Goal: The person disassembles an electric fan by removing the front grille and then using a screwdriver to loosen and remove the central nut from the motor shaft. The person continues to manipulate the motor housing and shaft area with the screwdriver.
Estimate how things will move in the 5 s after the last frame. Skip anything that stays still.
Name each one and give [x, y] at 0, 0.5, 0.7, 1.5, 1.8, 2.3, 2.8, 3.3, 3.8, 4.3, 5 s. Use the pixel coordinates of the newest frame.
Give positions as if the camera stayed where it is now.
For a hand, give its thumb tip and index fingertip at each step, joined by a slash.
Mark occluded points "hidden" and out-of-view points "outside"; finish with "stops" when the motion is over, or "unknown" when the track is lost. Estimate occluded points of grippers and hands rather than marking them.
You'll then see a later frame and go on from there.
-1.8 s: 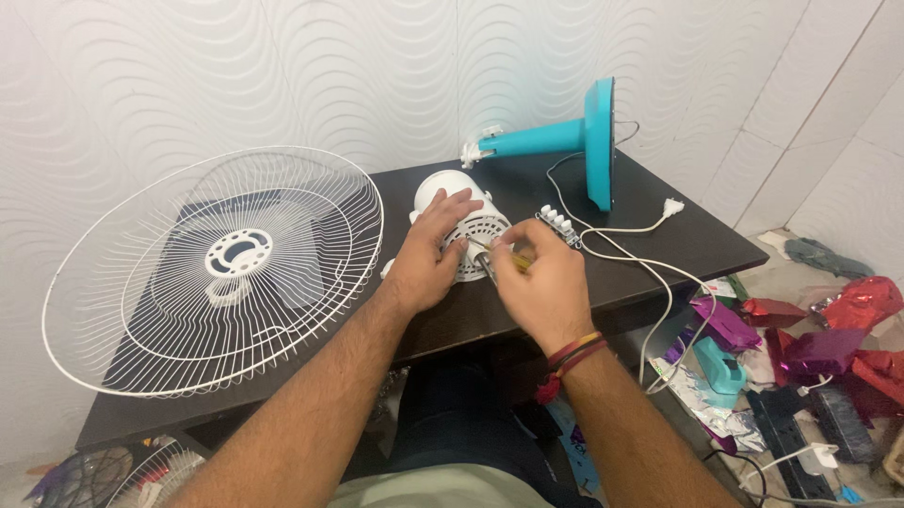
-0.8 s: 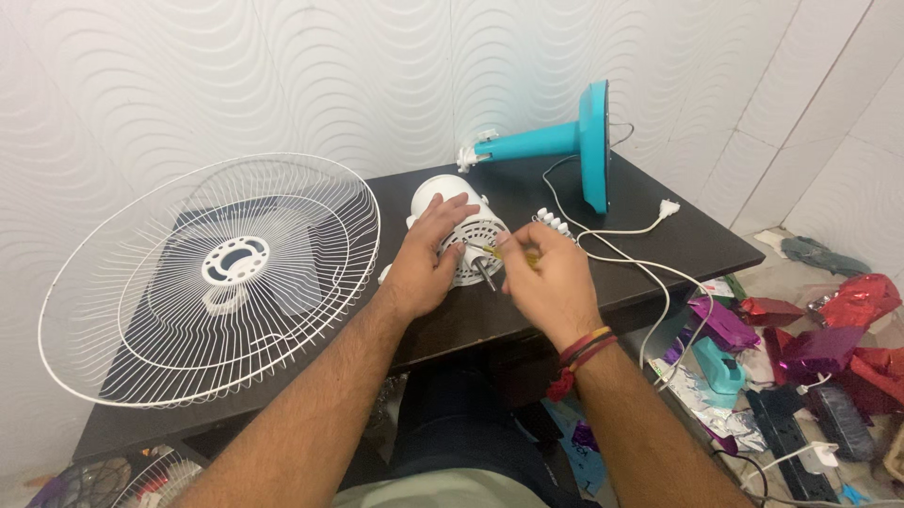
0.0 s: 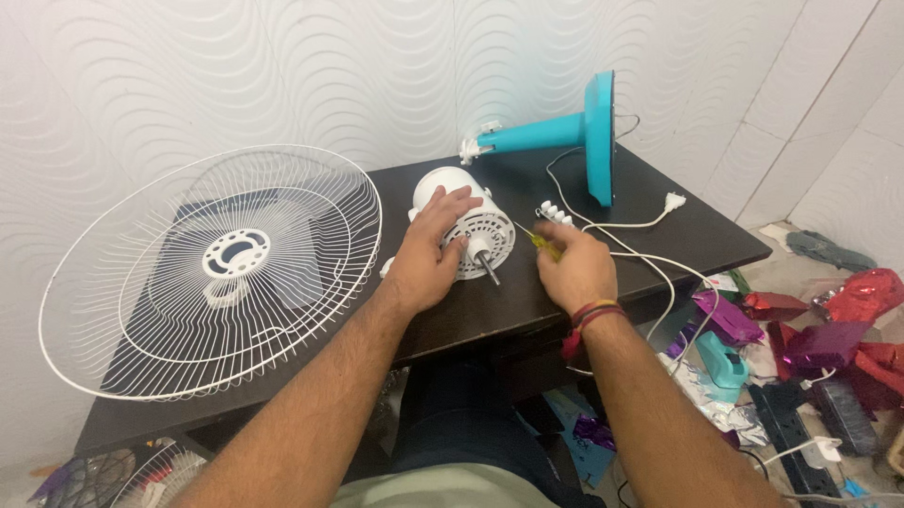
yellow-handled screwdriver: [541, 243] [516, 267] [510, 264] [503, 259] [491, 252] [496, 248] [553, 227] [544, 244] [562, 253] stops
right hand: [543, 254]/[540, 234] [512, 265]/[515, 267] [502, 261]/[507, 264] [491, 255]/[505, 262] [496, 250]/[511, 282] [500, 244]/[513, 266] [555, 235]/[555, 228] [533, 237]/[541, 229] [467, 239]/[479, 241] stops

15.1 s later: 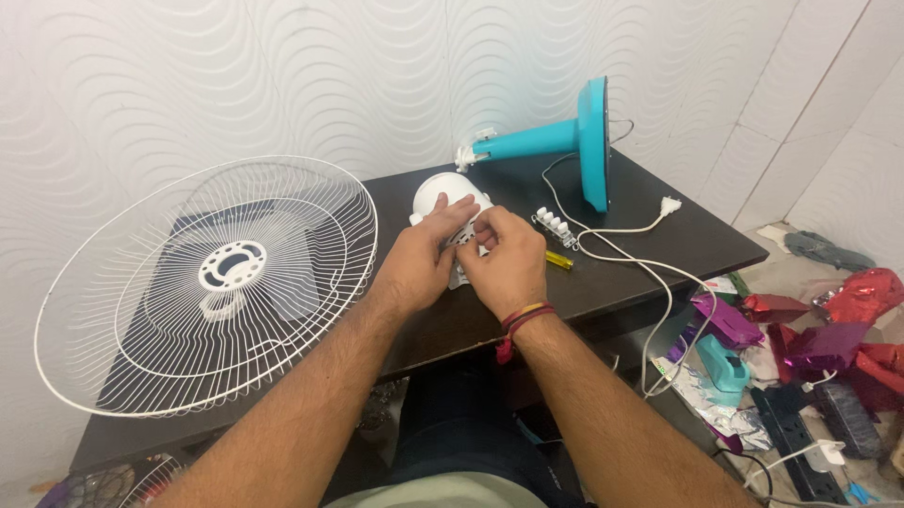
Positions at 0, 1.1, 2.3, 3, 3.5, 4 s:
yellow-handled screwdriver: [555, 258] [532, 251] [516, 269] [518, 264] [519, 257] [518, 255]
left hand: [452, 251]/[478, 203] [469, 245]/[471, 210] stops
right hand: [470, 242]/[479, 232] [541, 260]/[542, 256] [511, 270]/[515, 274] [510, 262]/[516, 265] [504, 248]/[515, 260] [508, 253]/[515, 264]

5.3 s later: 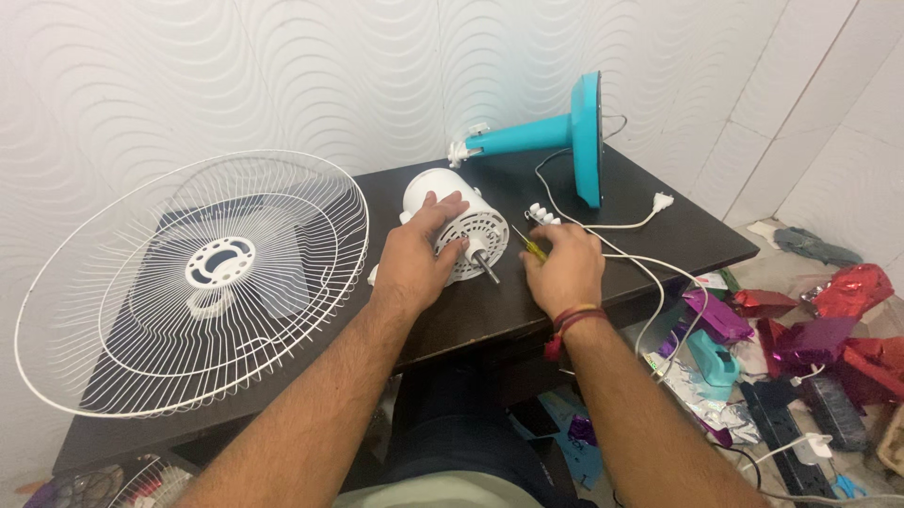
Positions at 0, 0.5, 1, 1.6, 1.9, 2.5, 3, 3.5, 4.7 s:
yellow-handled screwdriver: [533, 247] [552, 260] stops
left hand: [465, 244]/[468, 205] [455, 251]/[466, 201] [450, 255]/[467, 202] [448, 256]/[469, 203] [448, 257]/[468, 204] [448, 257]/[468, 205] [448, 258]/[469, 203] [448, 259]/[469, 205] [454, 270]/[445, 224]
right hand: [526, 251]/[534, 237] [467, 238]/[469, 231] [465, 239]/[470, 233] [466, 238]/[471, 234] [467, 241]/[471, 235] [466, 244]/[470, 238] [466, 239]/[471, 237] [464, 241]/[468, 235] [510, 253]/[505, 251]

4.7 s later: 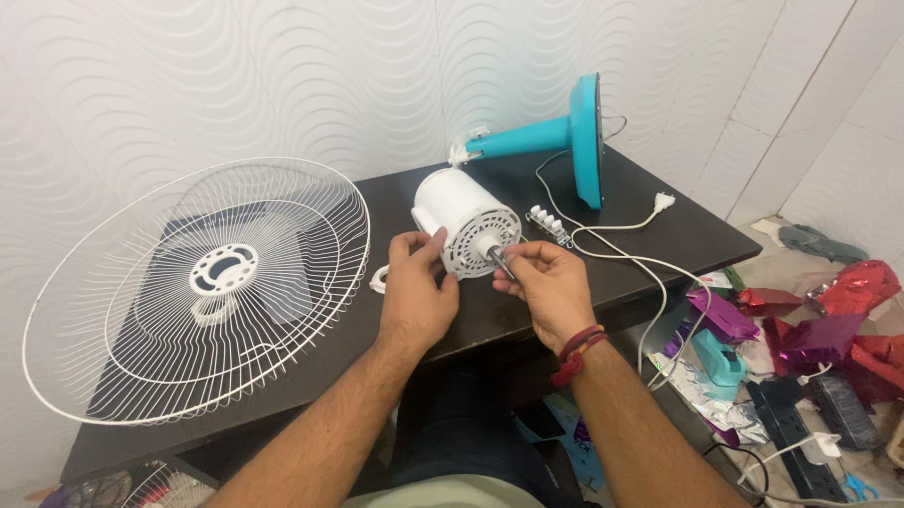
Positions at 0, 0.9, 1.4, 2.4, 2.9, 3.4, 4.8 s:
yellow-handled screwdriver: [546, 264] [546, 264] [546, 264] [546, 264] [538, 253] [537, 244] [498, 265]
left hand: [453, 273]/[443, 228] [401, 307]/[399, 259] [376, 313]/[371, 263] [448, 326]/[420, 250] [474, 289]/[421, 225] [475, 281]/[428, 214] [481, 284]/[440, 210]
right hand: [508, 256]/[504, 254] [422, 286]/[422, 278] [394, 272]/[395, 265] [471, 267]/[467, 280] [529, 262]/[538, 245] [541, 258]/[527, 262] [506, 274]/[481, 285]

